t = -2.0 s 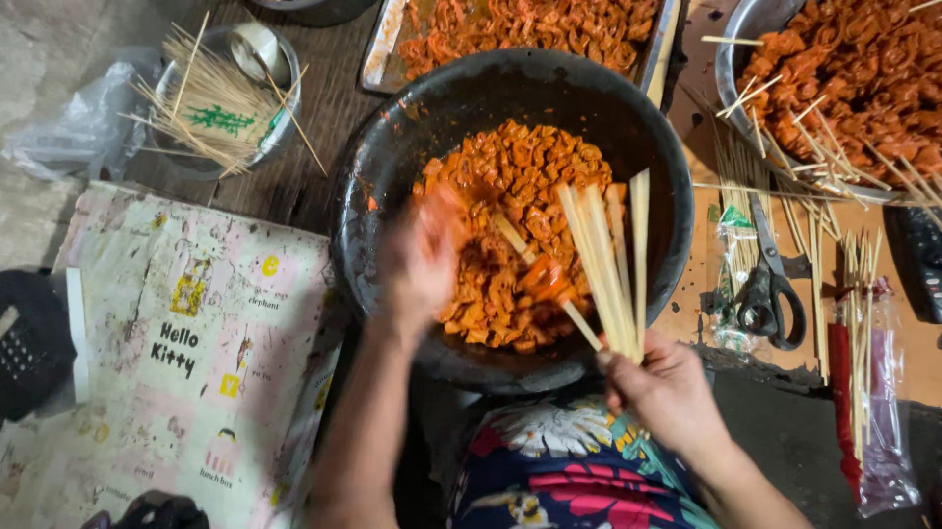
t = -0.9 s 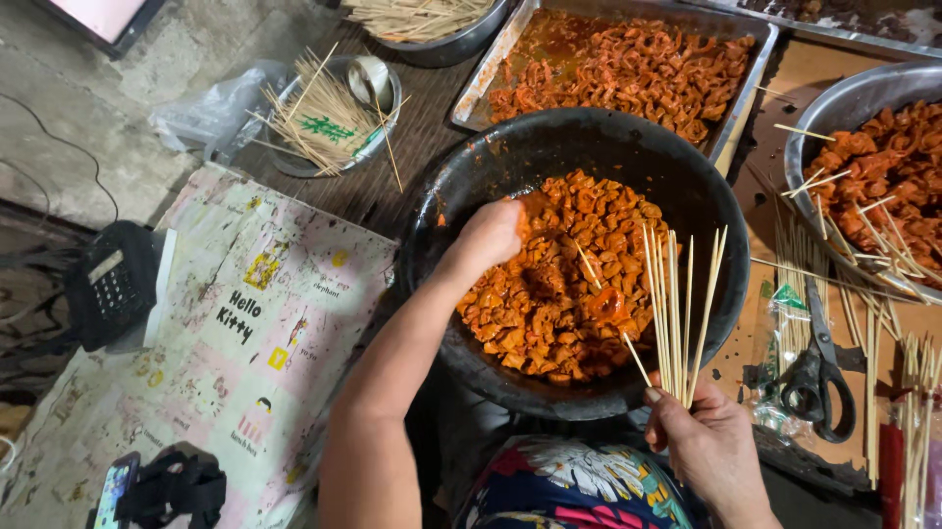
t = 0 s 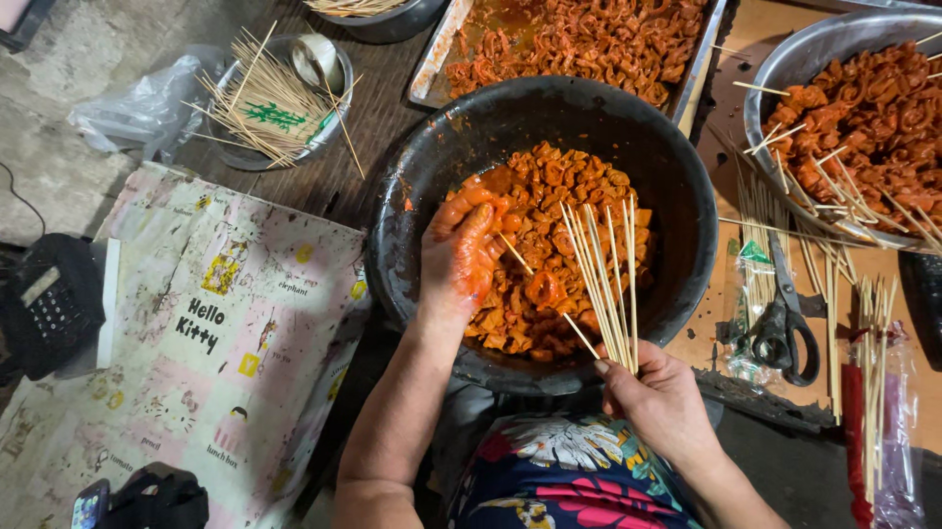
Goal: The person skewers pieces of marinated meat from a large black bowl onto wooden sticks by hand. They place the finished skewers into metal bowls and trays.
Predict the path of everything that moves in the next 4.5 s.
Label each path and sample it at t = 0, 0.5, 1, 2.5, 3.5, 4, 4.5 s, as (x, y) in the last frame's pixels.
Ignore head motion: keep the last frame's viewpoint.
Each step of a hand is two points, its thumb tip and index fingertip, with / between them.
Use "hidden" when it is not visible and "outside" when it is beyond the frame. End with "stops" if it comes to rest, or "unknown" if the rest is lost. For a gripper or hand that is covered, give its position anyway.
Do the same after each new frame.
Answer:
bunch of wooden skewers: (608, 285) (596, 285) (582, 275) (652, 267) (611, 270) (639, 267) (725, 274)
wooden skewer with marinated meat: (546, 291) (535, 292) (518, 283) (575, 263) (546, 273) (561, 261) (639, 260)
piece of marinated meat: (483, 223) (490, 238) (496, 257) hidden hidden hidden hidden
piece of marinated meat: hidden hidden hidden (486, 186) (518, 233) hidden hidden
left hand: (485, 211)/(483, 196) (491, 240)/(489, 225) (470, 261)/(484, 238) (485, 196)/(499, 180) (522, 226)/(507, 226) (499, 219)/(498, 212) (468, 206)/(474, 203)
right hand: (604, 367)/(596, 355) (592, 370)/(587, 360) (584, 358)/(575, 349) (632, 362)/(626, 358) (601, 354)/(595, 348) (626, 353)/(617, 349) (690, 351)/(683, 344)

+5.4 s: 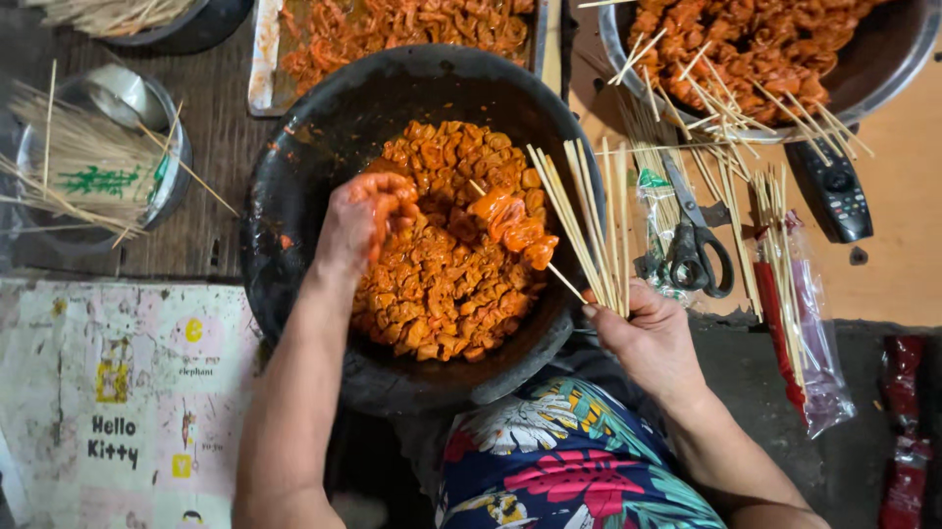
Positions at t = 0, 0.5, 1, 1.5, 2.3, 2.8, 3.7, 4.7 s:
bunch of wooden skewers: (595, 232) (559, 243) (544, 238) (588, 193) outside (841, 76) (588, 208) (508, 246)
wooden skewer with marinated meat: (515, 229) (487, 247) (471, 240) (521, 199) (760, 45) hidden hidden hidden
piece of marinated meat: (395, 198) (418, 193) (432, 205) hidden hidden hidden hidden hidden
piece of marinated meat: hidden hidden hidden hidden hidden hidden (409, 173) (367, 206)
left hand: (401, 193)/(405, 185) (419, 182)/(417, 172) (418, 196)/(415, 182) (382, 256)/(365, 220) (371, 285)/(363, 267) (368, 221)/(366, 200) (411, 178)/(420, 175) (352, 195)/(344, 184)
right hand: (594, 311)/(588, 302) (580, 319)/(567, 309) (562, 314)/(552, 304) (619, 282)/(613, 274) (822, 79)/(810, 82) (799, 164)/(791, 171) (609, 288)/(594, 284) (532, 322)/(527, 320)

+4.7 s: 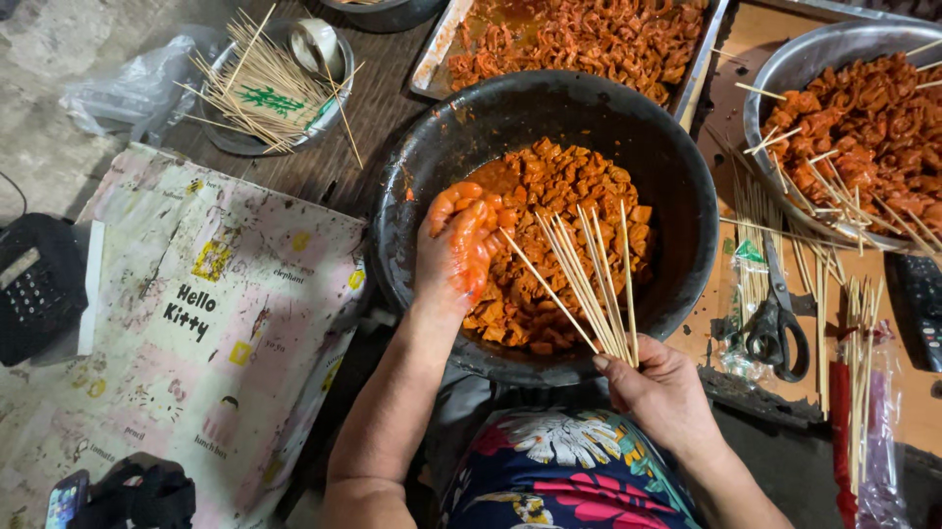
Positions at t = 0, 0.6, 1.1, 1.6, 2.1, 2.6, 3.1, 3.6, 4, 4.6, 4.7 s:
bunch of wooden skewers: (598, 287) (580, 294) (557, 282) (545, 285) (547, 287) (547, 272) (664, 255) (667, 260) (639, 261) (613, 267) (612, 271)
wooden skewer with marinated meat: (548, 289) (533, 294) (519, 292) (516, 295) (514, 299) (505, 277) (612, 258) (616, 262) (592, 263) (565, 270) (565, 272)
piece of marinated meat: (486, 217) (481, 225) (467, 231) (464, 233) (460, 236) (488, 263) (616, 265) (621, 269) (596, 271) (571, 277) (571, 281)
left hand: (477, 205)/(473, 193) (486, 219)/(479, 209) (473, 227)/(467, 215) (446, 228)/(459, 214) (447, 228)/(456, 215) (491, 253)/(495, 250) (451, 197)/(455, 178) (450, 208)/(452, 207) (449, 220)/(454, 216) (493, 214)/(497, 189) (493, 210)/(500, 194)
right hand: (604, 363)/(599, 360) (575, 367)/(574, 366) (557, 357)/(553, 353) (557, 356)/(550, 356) (562, 361)/(555, 361) (559, 351)/(552, 347) (647, 335)/(644, 335) (656, 340)/(652, 333) (633, 342)/(629, 331) (610, 346)/(605, 339) (610, 349)/(606, 345)

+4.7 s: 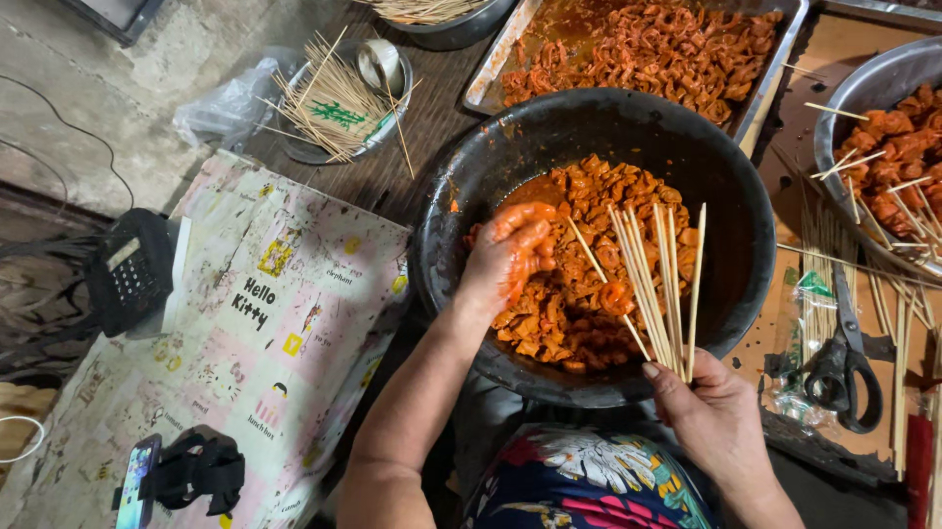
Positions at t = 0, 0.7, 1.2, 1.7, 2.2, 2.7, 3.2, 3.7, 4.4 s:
bunch of wooden skewers: (659, 291) (629, 295) (616, 272) (727, 265) (716, 285) (702, 286) (646, 283) (637, 283) (624, 280)
wooden skewer with marinated meat: (609, 289) (580, 295) (569, 284) (657, 262) (651, 279) (641, 283) (597, 287) (584, 287) (572, 286)
piece of marinated meat: (615, 298) (586, 305) (574, 291) hidden hidden hidden hidden hidden hidden
piece of marinated meat: (536, 235) (533, 216) (540, 247) hidden hidden hidden hidden hidden hidden
left hand: (541, 223)/(548, 209) (520, 197)/(533, 190) (540, 236)/(551, 233) (507, 229)/(515, 220) (507, 225)/(519, 214) (528, 234)/(531, 231) (518, 199)/(522, 184) (528, 209)/(534, 197) (517, 226)/(512, 200)
right hand: (653, 370)/(649, 366) (630, 374)/(622, 368) (614, 354)/(608, 355) (700, 353)/(693, 348) (699, 368)/(690, 363) (685, 367)/(678, 361) (645, 364)/(638, 359) (630, 363)/(623, 359) (617, 357)/(613, 357)

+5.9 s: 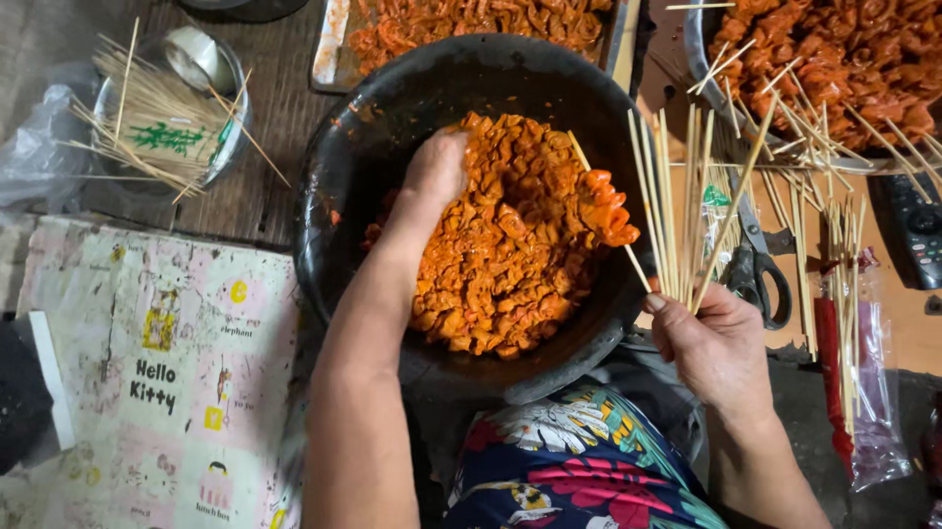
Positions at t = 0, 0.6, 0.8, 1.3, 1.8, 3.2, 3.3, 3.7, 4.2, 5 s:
bunch of wooden skewers: (683, 209) (595, 236) (584, 243) (570, 230) (626, 199) (763, 202) outside (938, 17) (823, 113) (671, 239)
wooden skewer with marinated meat: (608, 210) (538, 243) (528, 251) (515, 251) (548, 196) (680, 157) (835, 91) (854, 95) hidden hidden
piece of marinated meat: hidden (456, 171) (460, 178) (477, 199) hidden hidden hidden hidden hidden hidden
left hand: (454, 148)/(460, 144) (441, 156)/(451, 140) (452, 174)/(461, 155) (464, 202)/(479, 179) (459, 186)/(478, 176) (419, 292)/(416, 260) (418, 297)/(414, 268) (423, 306)/(416, 278) (387, 229)/(388, 206) (410, 188)/(418, 172)
right hand: (660, 300)/(650, 297) (604, 324)/(594, 318) (592, 328)/(582, 321) (579, 317)/(570, 309) (605, 301)/(600, 300) (734, 302)/(726, 285) (850, 256)/(838, 245) (912, 143)/(903, 137) (884, 269)/(874, 260) (665, 322)/(655, 315)

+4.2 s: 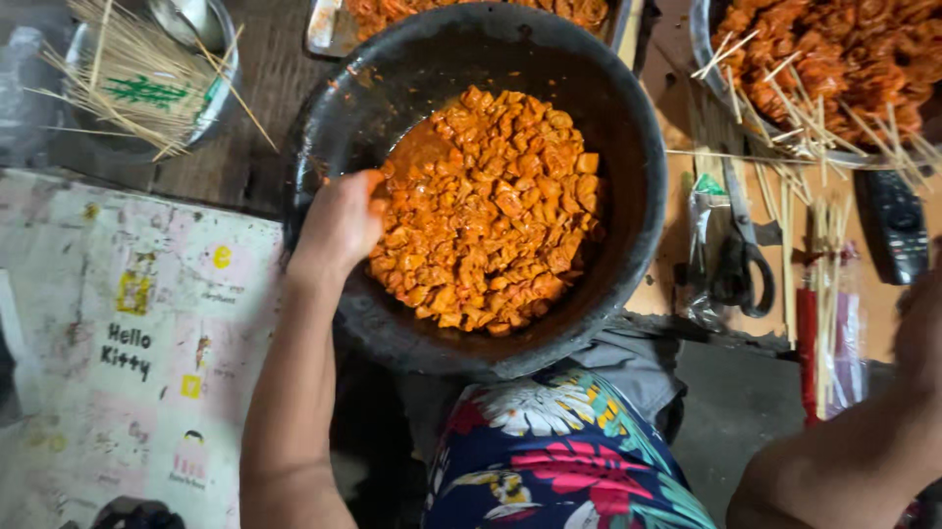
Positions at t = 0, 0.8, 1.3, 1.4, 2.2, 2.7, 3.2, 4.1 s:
bunch of wooden skewers: (857, 98) (688, 225) (673, 230) (677, 226) (575, 238) (555, 238) (539, 224) (549, 241)
single wooden skewer: hidden (638, 213) (617, 228) (619, 225) (522, 251) (506, 262) (484, 241) (494, 247)
piece of marinated meat: hidden hidden hidden hidden (448, 167) (436, 194) (450, 220) (467, 233)
left hand: (379, 200)/(381, 176) (404, 157)/(412, 139) (495, 219)/(501, 217) (498, 210)/(505, 208) (442, 156)/(446, 144) (434, 180)/(441, 166) (446, 206)/(458, 190) (446, 229)/(468, 209)
right hand: (905, 265)/(895, 255) (676, 311)/(665, 304) (655, 314)/(649, 314) (655, 314)/(649, 315) (583, 328)/(575, 317) (561, 324)/(555, 315) (543, 310)/(541, 308) (555, 326)/(549, 316)

